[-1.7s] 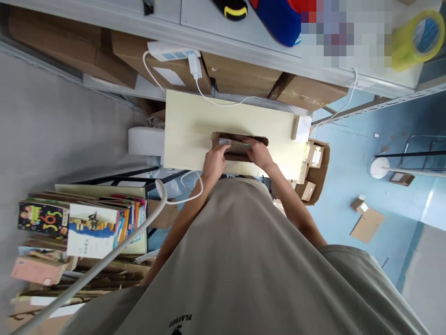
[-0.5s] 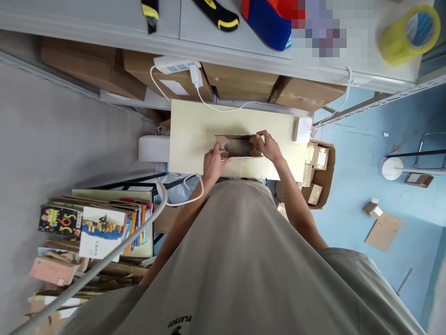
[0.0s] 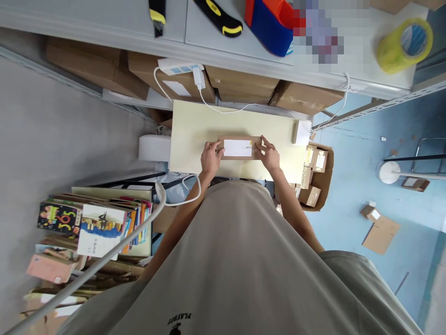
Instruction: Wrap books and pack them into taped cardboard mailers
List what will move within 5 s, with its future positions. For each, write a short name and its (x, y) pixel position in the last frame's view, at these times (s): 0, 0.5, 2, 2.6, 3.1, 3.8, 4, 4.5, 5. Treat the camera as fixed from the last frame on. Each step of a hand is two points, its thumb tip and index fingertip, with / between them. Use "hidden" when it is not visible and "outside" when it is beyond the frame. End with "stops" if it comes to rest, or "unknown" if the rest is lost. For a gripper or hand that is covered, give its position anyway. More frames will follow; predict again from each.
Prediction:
small cardboard box with white label: (239, 147) (238, 149) (246, 142) stops
blue and orange tape dispenser: (272, 24) (272, 24) (271, 31) (246, 142) (245, 149) (243, 159) (255, 157) (235, 140) (235, 142)
left hand: (223, 150)/(221, 142) (222, 148)/(220, 143) (231, 110)/(235, 106) (237, 157)/(234, 157) (232, 139)/(233, 141) (224, 143)/(223, 147) (205, 134)/(205, 137) (212, 137)/(209, 142) (222, 141)/(222, 145)
right hand: (256, 149)/(253, 147) (256, 148)/(251, 145) (263, 59)/(268, 59) (237, 149)/(240, 149) unknown

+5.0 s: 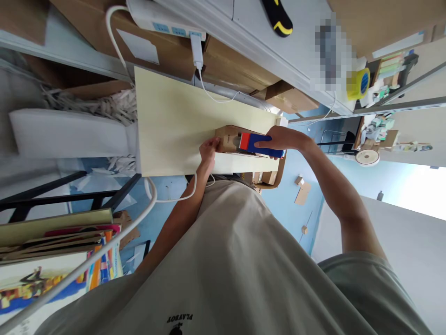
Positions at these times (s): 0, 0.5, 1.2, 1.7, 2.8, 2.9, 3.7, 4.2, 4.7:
small cardboard box with white label: (236, 139) (237, 138) (233, 146) (236, 145) (241, 147) (243, 148) (245, 148) (255, 151) (254, 150)
blue and orange tape dispenser: (261, 145) (264, 142) (260, 151) (262, 152) (245, 150) (253, 150) (282, 151) (292, 152) (290, 153)
nearly empty blue-and-white tape roll: hidden (284, 149) (281, 158) (283, 158) (262, 147) (271, 147) hidden hidden hidden
left hand: (219, 137)/(218, 141) (242, 153)/(230, 126) (240, 158)/(241, 139) (234, 153)/(235, 146) (229, 154)/(227, 148) (229, 153)/(226, 144) (242, 155)/(245, 146) (255, 155)/(257, 147) (258, 161)/(263, 141)
right hand: (250, 151)/(264, 150) (249, 144)/(261, 136) (246, 157)/(262, 155) (247, 157)/(263, 151) (236, 154)/(245, 147) (241, 158)/(252, 152) (277, 156)/(286, 154) (289, 155)/(295, 159) (287, 156)/(294, 158)

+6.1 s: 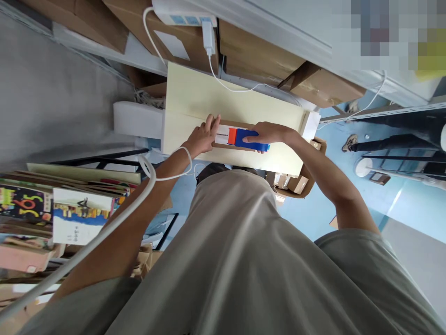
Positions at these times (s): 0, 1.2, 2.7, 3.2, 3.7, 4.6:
small cardboard box with white label: (227, 136) (228, 134) (230, 135) (234, 145) (236, 136) (235, 126)
blue and orange tape dispenser: (248, 140) (251, 138) (244, 145) (252, 130) (261, 114) (295, 75)
left hand: (217, 150)/(218, 114) (220, 149)/(218, 114) (226, 148)/(224, 115) (228, 144)/(227, 118) (229, 148)/(228, 117) (273, 99)/(280, 87)

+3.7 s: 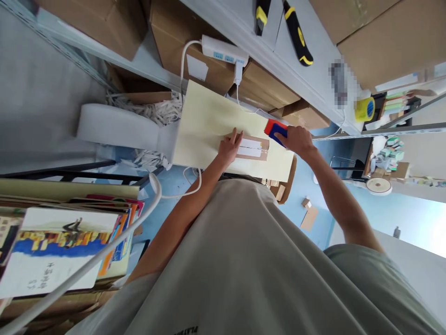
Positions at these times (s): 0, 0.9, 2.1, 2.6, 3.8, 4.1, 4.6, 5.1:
small cardboard box with white label: (250, 148) (279, 139) (246, 147) (247, 147) (249, 125) (251, 125) (256, 126) (256, 126)
blue and orange tape dispenser: (277, 132) (314, 112) (332, 70) (332, 70) (332, 70) (332, 70) (332, 64) (299, 137)
left hand: (240, 158)/(241, 133) (299, 123)/(303, 117) (228, 145)/(227, 140) (227, 145)/(228, 140) unknown
right hand: (275, 133)/(286, 136) (312, 124)/(303, 123) (242, 143)/(239, 145) (243, 149)/(242, 153) (263, 139)/(257, 135) (271, 130)/(268, 124) (324, 71)/(318, 73) (296, 144)/(284, 147)

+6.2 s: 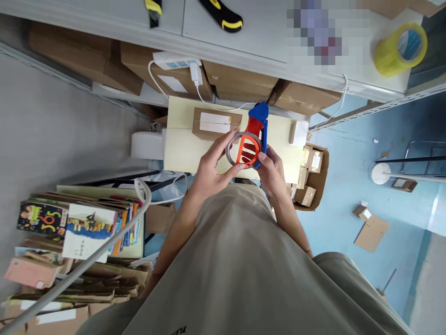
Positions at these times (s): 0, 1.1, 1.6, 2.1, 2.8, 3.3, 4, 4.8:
blue and orange tape dispenser: (255, 136) (238, 136) (236, 138) (243, 145) (245, 157) (254, 158) (213, 158) (165, 184)
nearly empty blue-and-white tape roll: (242, 150) (228, 156) (225, 163) (229, 158) (236, 182) (238, 171) (210, 170) (177, 192)
left hand: (246, 169)/(239, 130) (234, 179)/(226, 135) (227, 182)/(224, 142) (229, 161)/(235, 149) (242, 157)/(240, 122) (243, 168)/(238, 152) (200, 166)/(201, 163) (191, 195)/(166, 183)
right hand: (259, 151)/(254, 144) (238, 161)/(245, 141) (240, 172)/(244, 145) (241, 143)/(245, 145) (239, 160)/(241, 155) (249, 154)/(250, 151) (210, 155)/(218, 154) (165, 180)/(175, 173)

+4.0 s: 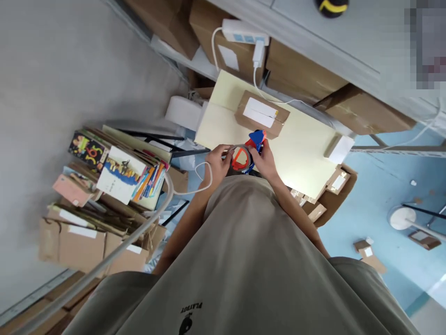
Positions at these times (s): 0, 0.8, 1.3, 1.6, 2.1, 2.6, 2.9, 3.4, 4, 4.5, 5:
blue and orange tape dispenser: (251, 149) (207, 156) (213, 154) (215, 158) (222, 158) (229, 156) (247, 148) (287, 156) (280, 160) stops
nearly empty blue-and-white tape roll: (240, 158) (193, 171) (187, 163) (188, 167) (200, 167) (210, 167) (232, 162) (245, 142) (262, 135) outside outside
left hand: (234, 152)/(235, 149) (217, 176)/(197, 156) (204, 174)/(198, 150) (205, 177)/(201, 155) (204, 163)/(209, 155) (207, 160)/(214, 152) (228, 157)/(233, 148) (243, 140)/(245, 140) (251, 136)/(245, 127) outside (205, 50)/(213, 57)
right hand: (247, 145)/(253, 145) (198, 154)/(207, 149) (200, 148)/(214, 142) (205, 147)/(213, 149) (214, 150)/(220, 153) (224, 148)/(230, 153) (244, 139)/(248, 145) (282, 161)/(290, 157) (260, 142)/(266, 128) outside (242, 35)/(251, 28)

